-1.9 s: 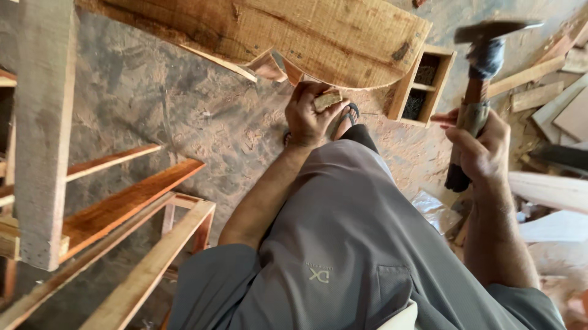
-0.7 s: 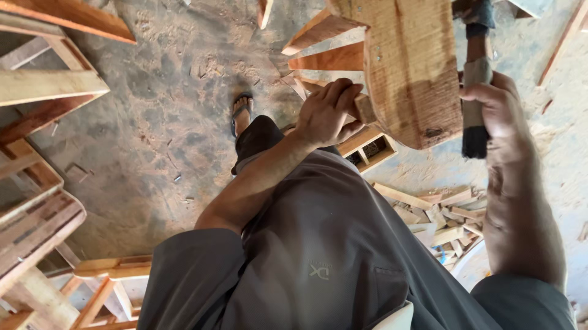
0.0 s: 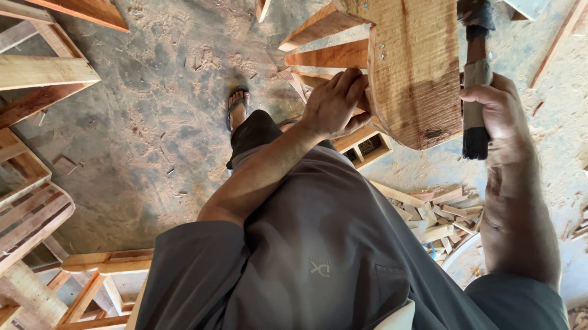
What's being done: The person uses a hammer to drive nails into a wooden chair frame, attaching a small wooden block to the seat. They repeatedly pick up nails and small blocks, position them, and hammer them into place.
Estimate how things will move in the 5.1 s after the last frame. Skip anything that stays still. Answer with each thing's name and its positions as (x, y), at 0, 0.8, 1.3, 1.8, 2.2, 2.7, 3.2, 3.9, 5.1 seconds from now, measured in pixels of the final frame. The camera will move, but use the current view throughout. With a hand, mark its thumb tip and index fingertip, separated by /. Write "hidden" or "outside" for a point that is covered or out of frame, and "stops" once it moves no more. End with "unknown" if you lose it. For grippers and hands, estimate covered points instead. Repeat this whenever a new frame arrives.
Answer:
hammer with taped handle: (476, 60) (472, 58) (490, 82) (418, 212) (342, 224) (333, 213) (329, 217) (334, 218) (381, 224)
pale wooden slat: (317, 82) (314, 82) (337, 90) stops
small metal nail: hidden hidden hidden hidden (246, 124) (249, 124) (244, 132) hidden (392, 103)
left hand: (370, 119)/(364, 75) (370, 119)/(365, 75) (305, 100)/(304, 97) (265, 118)/(270, 120) (259, 120)/(260, 123) (256, 118)/(260, 120) (250, 129)/(255, 128) (312, 99)/(307, 100) (393, 110)/(392, 101)
right hand: (468, 92)/(464, 86) (463, 94)/(459, 89) (473, 108)/(470, 92) (389, 219)/(395, 209) (317, 228)/(328, 217) (309, 218)/(319, 208) (306, 222)/(316, 213) (311, 222)/(320, 213) (350, 225)/(358, 217)

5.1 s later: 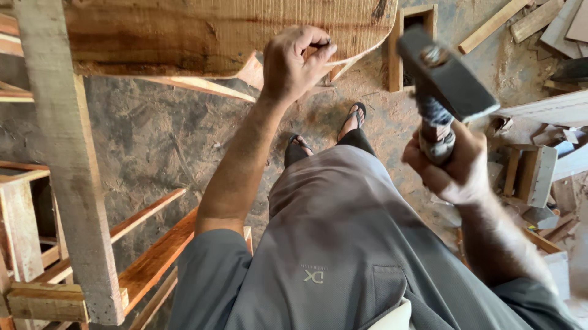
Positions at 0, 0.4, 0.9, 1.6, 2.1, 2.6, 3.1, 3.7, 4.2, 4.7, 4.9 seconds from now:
hammer with taped handle: (437, 115) (432, 83) (389, 85) (432, 124) (378, 91) (391, 87) (407, 143) (402, 138) (401, 140) (400, 139) (402, 133)
small metal nail: hidden hidden hidden hidden hidden hidden hidden (314, 169) (314, 116) (314, 39) (315, 39)
left hand: (334, 45)/(323, 45) (337, 46)/(329, 45) (336, 44)/(329, 46) (287, 22)/(300, 5) (311, 41)/(297, 36) (281, 27)/(291, 20) (300, 148)/(303, 144) (308, 164)/(306, 162) (312, 135)/(312, 134) (317, 43)/(313, 44) (317, 43)/(313, 43)
right hand: (416, 148)/(415, 135) (419, 99)/(401, 122) (397, 103)/(395, 125) (433, 100)/(419, 130) (386, 91)/(388, 123) (402, 100)/(403, 126) (410, 152)/(408, 174) (403, 144)/(402, 164) (402, 145)/(400, 165) (401, 146)/(399, 167) (403, 144)/(398, 161)

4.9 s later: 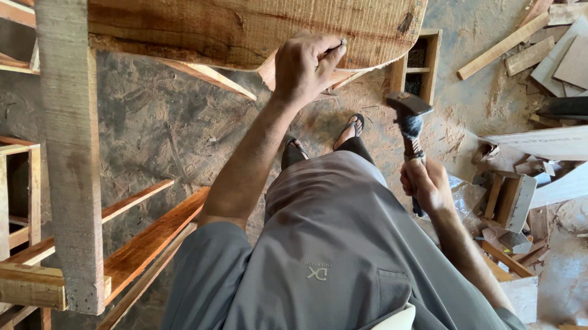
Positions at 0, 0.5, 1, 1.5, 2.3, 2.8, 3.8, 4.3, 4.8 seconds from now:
hammer with taped handle: (413, 148) (431, 110) (397, 95) (481, 73) (493, 93) (409, 95) (457, 151) (448, 180) (442, 158)
left hand: (343, 47)/(339, 47) (345, 47)/(342, 45) (345, 49)/(342, 53) (328, 29)/(327, 25) outside unknown
right hand: (414, 159)/(406, 176) (435, 129)/(418, 138) (413, 106)/(406, 127) (461, 98)/(441, 121) (452, 104)/(437, 133) (423, 118)/(417, 151) (456, 150)/(454, 169) (444, 178)/(447, 188) (441, 154)/(444, 169)

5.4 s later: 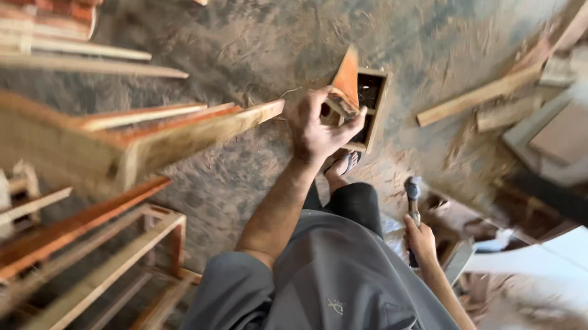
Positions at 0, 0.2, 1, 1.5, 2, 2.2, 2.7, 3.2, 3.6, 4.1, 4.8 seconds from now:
hammer with taped handle: (413, 215) (421, 209) (308, 145) (145, 71) (129, 68) (163, 56) (175, 28) (178, 48) (169, 48) (201, 41) (181, 54)
orange wooden slat: (345, 87) (312, 129) (202, 210) (134, 243) (158, 232) (160, 227) (161, 228) (169, 225) (154, 231) (135, 216) (166, 176)
left hand: (360, 110)/(331, 94) (334, 124)/(302, 112) (216, 209)/(190, 195) (132, 244)/(130, 244) (164, 228)/(153, 239) (165, 220)/(151, 228) (171, 225)/(156, 231) (184, 223)/(167, 231) (164, 230)/(151, 232) (144, 220)/(132, 214) (179, 167)/(152, 170)
right hand: (405, 214)/(405, 230) (411, 212)/(414, 231) (313, 171)/(313, 170) (146, 92)/(154, 81) (141, 91)/(152, 78) (170, 74)/(190, 71) (198, 46)/(203, 43) (193, 70)/(202, 41) (183, 67)/(195, 62) (217, 66)/(214, 66) (191, 78)/(203, 51)

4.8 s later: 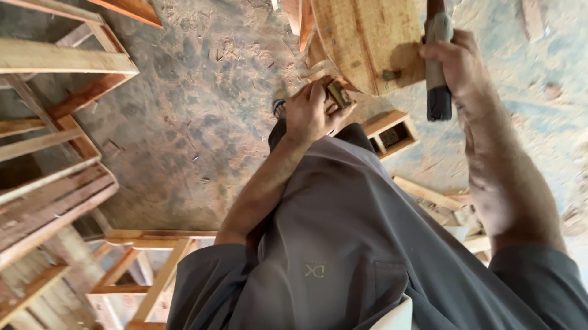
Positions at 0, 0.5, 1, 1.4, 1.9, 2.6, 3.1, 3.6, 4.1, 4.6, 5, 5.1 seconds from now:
hammer with taped handle: (437, 26) (471, 5) outside outside outside outside (473, 2) outside (467, 1) (452, 15) (467, 34) (465, 44)
orange wooden slat: (336, 95) (348, 80) (351, 78) (350, 79) (350, 79) (350, 82) (351, 81) (350, 80) (348, 80) (337, 75) stops
left hand: (358, 103)/(331, 78) (370, 88)/(342, 65) (380, 81)/(346, 55) (380, 79)/(348, 51) (382, 79)/(351, 50) (384, 80)/(352, 51) (385, 80)/(354, 50) (385, 80)/(352, 50) (383, 78)/(352, 47) (293, 136)/(297, 131) (271, 142)/(280, 138) (266, 142)/(275, 140)
right hand: (430, 53)/(442, 39) (460, 28)/(457, 35) (464, 23)/(462, 23) (465, 21)/(462, 23) (466, 20)/(463, 25) (464, 24)/(459, 22) (466, 24)/(462, 20) (469, 22)/(466, 20) (464, 26)/(466, 17) (443, 40)/(448, 27) (447, 53)/(459, 38) (443, 55)/(445, 50)

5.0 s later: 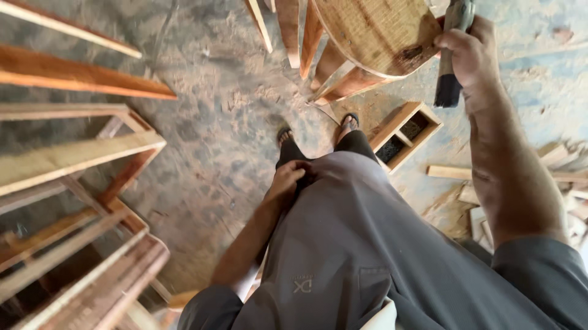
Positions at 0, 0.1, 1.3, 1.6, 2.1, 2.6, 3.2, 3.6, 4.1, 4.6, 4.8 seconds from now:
hammer with taped handle: (458, 18) (459, 28) (390, 181) (385, 183) (400, 187) (391, 140) (393, 133) (400, 140) (402, 140) (395, 145) (393, 162)
small metal nail: hidden hidden hidden (385, 49) (389, 61) (389, 61) (383, 62) stops
left hand: (303, 169)/(310, 163) (299, 170)/(306, 165) (314, 84)/(309, 93) (392, 51)/(385, 51) (390, 65)/(386, 64) (390, 64)/(386, 64) (385, 65)/(378, 66) stops
right hand: (444, 40)/(451, 24) (441, 43)/(442, 38) (377, 192)/(383, 192) (372, 191)/(377, 190) (393, 195)/(399, 194) (389, 142)/(411, 145) (392, 137)/(412, 144) (402, 141)/(422, 146) (403, 142)/(425, 146) (397, 147)/(413, 151) (388, 163)/(397, 167)

